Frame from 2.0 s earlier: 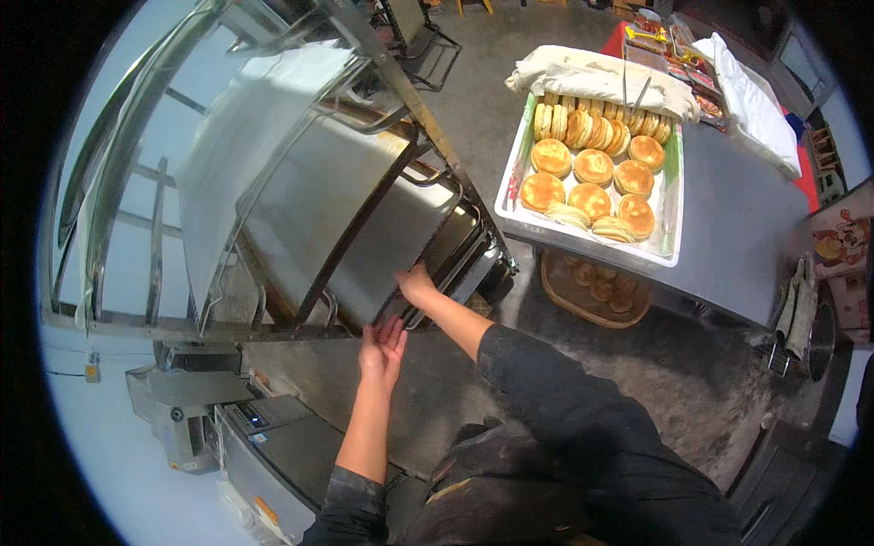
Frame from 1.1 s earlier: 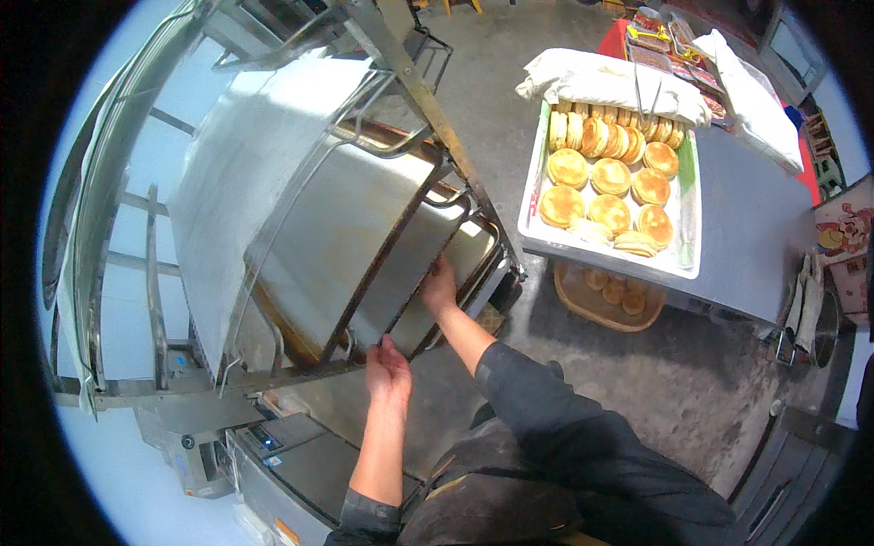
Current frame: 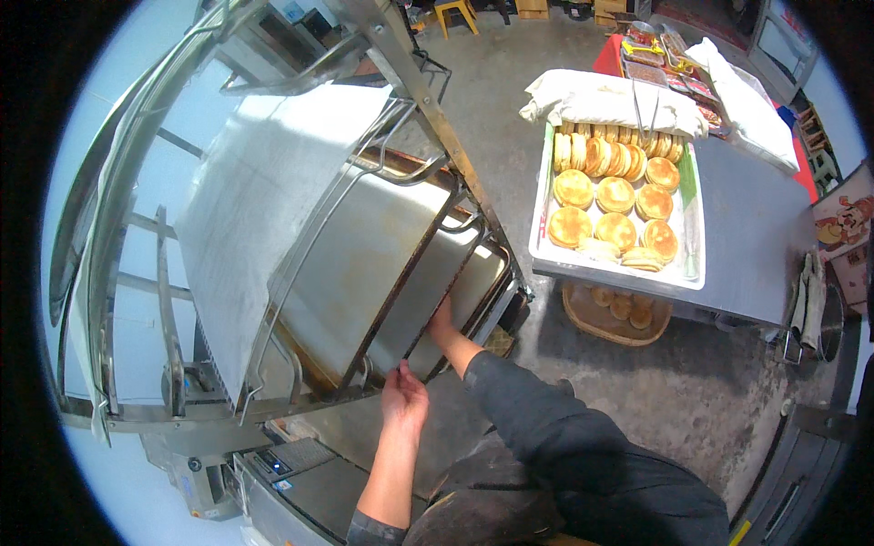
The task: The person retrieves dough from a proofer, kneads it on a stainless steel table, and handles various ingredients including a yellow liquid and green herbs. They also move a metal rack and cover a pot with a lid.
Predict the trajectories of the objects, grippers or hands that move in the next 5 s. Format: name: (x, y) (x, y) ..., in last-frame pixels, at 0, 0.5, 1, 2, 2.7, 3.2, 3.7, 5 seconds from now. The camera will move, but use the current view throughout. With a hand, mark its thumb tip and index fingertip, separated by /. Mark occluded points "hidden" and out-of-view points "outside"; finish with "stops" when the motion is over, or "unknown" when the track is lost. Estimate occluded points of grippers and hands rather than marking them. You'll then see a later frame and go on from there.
metal baking tray: (422, 293) (423, 294) (419, 305) (399, 368) (399, 368) (399, 368) (399, 368) hidden
dough with green herb flecks: hidden (442, 308) (450, 327) (440, 327) (427, 314) (426, 300) (412, 309) hidden
left hand: (390, 371)/(398, 364) (393, 366)/(402, 358) (392, 365)/(400, 359) (421, 345)/(420, 330) (397, 320)/(379, 313) (400, 298)/(381, 299) (476, 396)/(443, 375) outside
right hand: (434, 282)/(421, 278) (434, 307)/(450, 294) (448, 325)/(467, 313) (464, 323)/(473, 290) (412, 255)/(413, 230) (417, 238)/(411, 226) (459, 290)/(452, 275) (377, 515)/(381, 509)

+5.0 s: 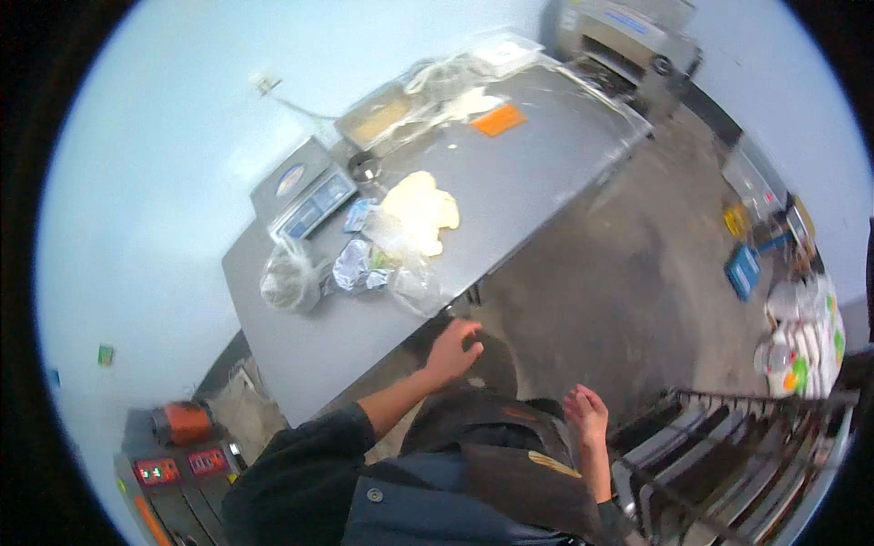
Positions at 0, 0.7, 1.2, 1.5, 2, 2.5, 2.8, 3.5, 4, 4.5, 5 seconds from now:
plain pale dough: (417, 214) (418, 217) (419, 232) (423, 230) (469, 173) (539, 144) (540, 149) (541, 149) (540, 132) (542, 147) (539, 158)
left hand: (480, 348)/(477, 326) (457, 257)/(435, 236) (412, 259)/(421, 269) (405, 261)/(419, 265) (464, 196)/(469, 190) (495, 195)/(497, 198) (458, 165)/(446, 168) (479, 153)/(478, 155) (565, 136)/(566, 138) (517, 149)/(505, 137) (516, 162)/(497, 183)
right hand: (582, 392)/(578, 386) (406, 199)/(405, 178) (428, 213)/(432, 200) (421, 208)/(423, 209) (502, 157)/(481, 142) (557, 161)/(539, 150) (539, 166)/(521, 147) (540, 162)/(522, 145) (582, 129)/(576, 128) (780, 169)/(792, 175) (595, 156)/(595, 155)

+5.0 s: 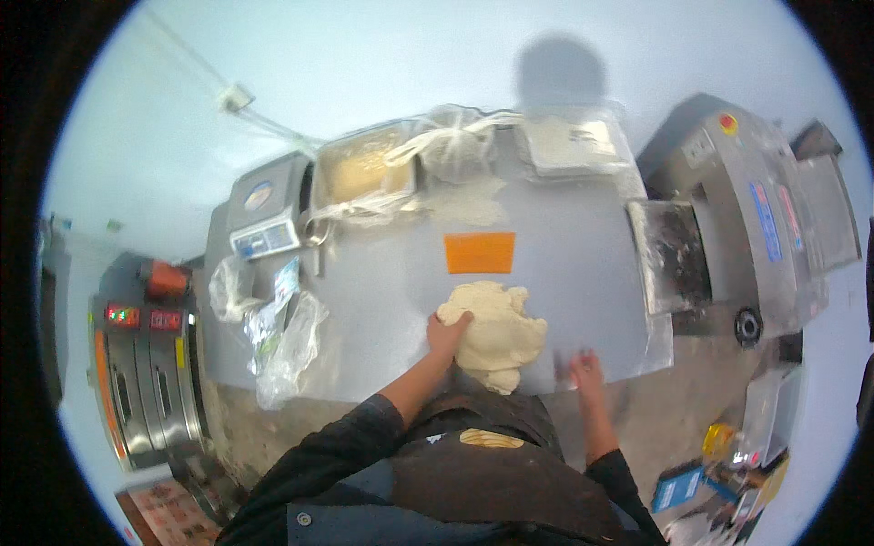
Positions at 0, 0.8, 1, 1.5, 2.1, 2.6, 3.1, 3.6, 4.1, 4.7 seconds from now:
plain pale dough: (493, 332) (415, 308) stops
left hand: (469, 316)/(444, 314) (387, 303)/(382, 304) (390, 303)/(384, 302) (386, 309)/(380, 303) (350, 224)/(340, 212) (359, 214)/(352, 209) (362, 211)/(356, 207) (364, 210)/(359, 203) (333, 220)/(330, 212) (349, 231)/(342, 215)
right hand: (573, 360)/(583, 351) (467, 329)/(476, 319) (464, 296)/(474, 280) (458, 146)/(463, 125) (388, 193)/(386, 180) (363, 205)/(370, 204) (365, 206)/(369, 203) (363, 204)/(371, 201) (389, 192)/(386, 182) (386, 207)/(388, 197)

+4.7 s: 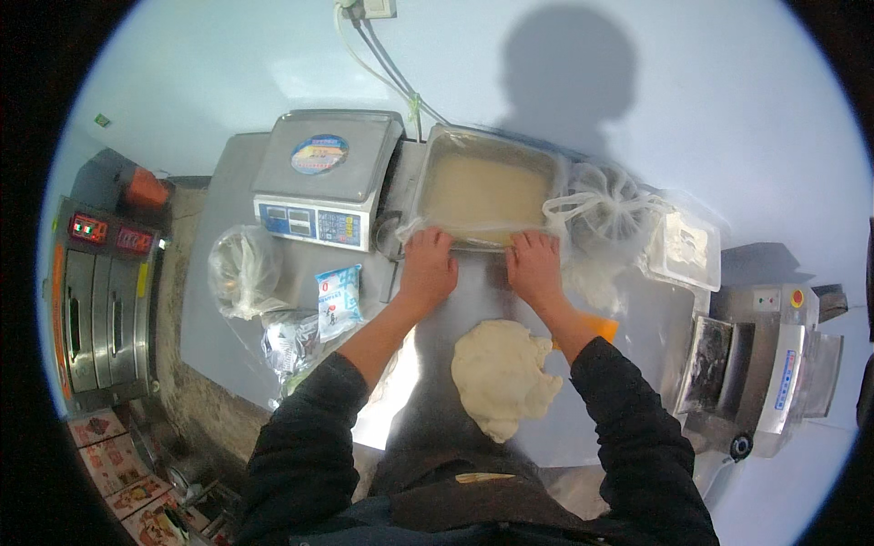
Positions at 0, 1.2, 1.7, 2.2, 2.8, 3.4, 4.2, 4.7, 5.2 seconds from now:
clear plastic cover bag: (483, 227) (495, 192) (492, 178) (492, 168) (502, 152) (484, 136) (499, 141) (503, 134) (503, 134)
left hand: (451, 262)/(449, 239) (433, 206)/(424, 200) (433, 176)/(434, 190) (435, 154)/(435, 170) (437, 143)/(437, 141) (434, 136)/(415, 139) (438, 130)/(436, 134) (429, 151)/(410, 135) (470, 371)/(449, 349)
right hand: (512, 253)/(517, 240) (568, 238)/(559, 235) (566, 222)/(550, 212) (566, 191)/(542, 192) (567, 166)/(549, 168) (548, 170)/(566, 164) (567, 150)/(567, 152) (540, 193)/(552, 185) (629, 332)/(634, 326)

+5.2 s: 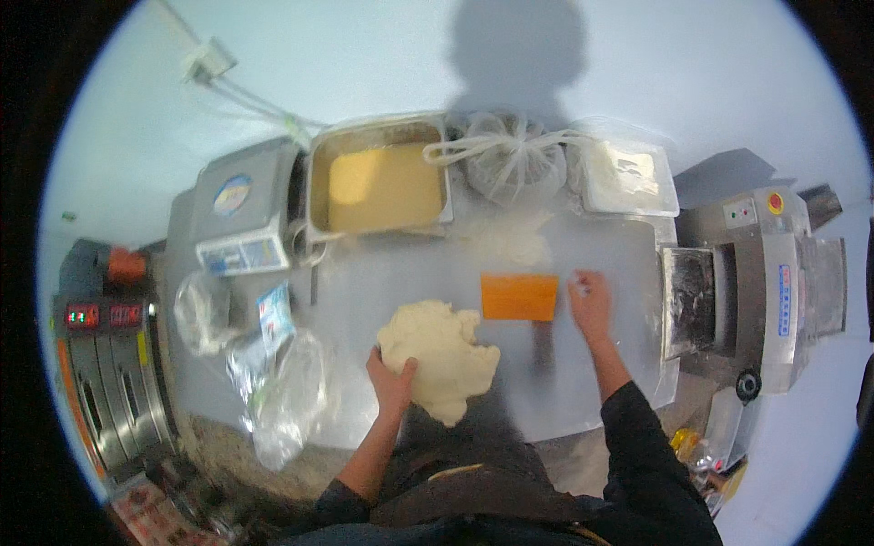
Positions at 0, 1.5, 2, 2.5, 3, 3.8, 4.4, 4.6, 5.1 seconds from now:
plain pale dough: (438, 358) (518, 377) (547, 412) stops
left hand: (407, 357)/(382, 340) (535, 363)/(531, 388) (562, 520)/(559, 517) (651, 515)/(651, 513) outside outside outside outside outside
right hand: (571, 284)/(578, 276) (536, 326)/(542, 299) (541, 461)/(524, 461) (543, 532)/(533, 526) outside outside outside outside outside

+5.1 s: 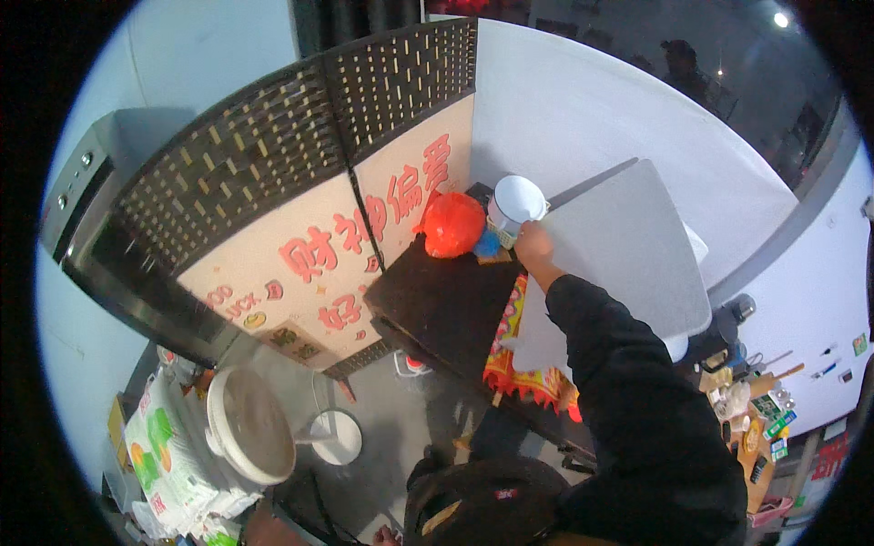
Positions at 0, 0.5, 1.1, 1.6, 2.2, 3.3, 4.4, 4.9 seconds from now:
white enamel mug with blue rim: (515, 210) (515, 210) (509, 209) (460, 229) (415, 529) hidden hidden hidden
round white lid: (520, 199) (520, 199) (531, 235) (486, 286) (477, 315) hidden hidden hidden
left hand: (384, 510)/(385, 511) (436, 330)/(435, 327) (496, 234)/(492, 238) (439, 267)/(439, 271) outside unknown
right hand: (518, 233)/(519, 230) (528, 236)/(527, 229) (550, 269)/(548, 275) (510, 318)/(513, 317) (478, 471)/(476, 470) outside unknown

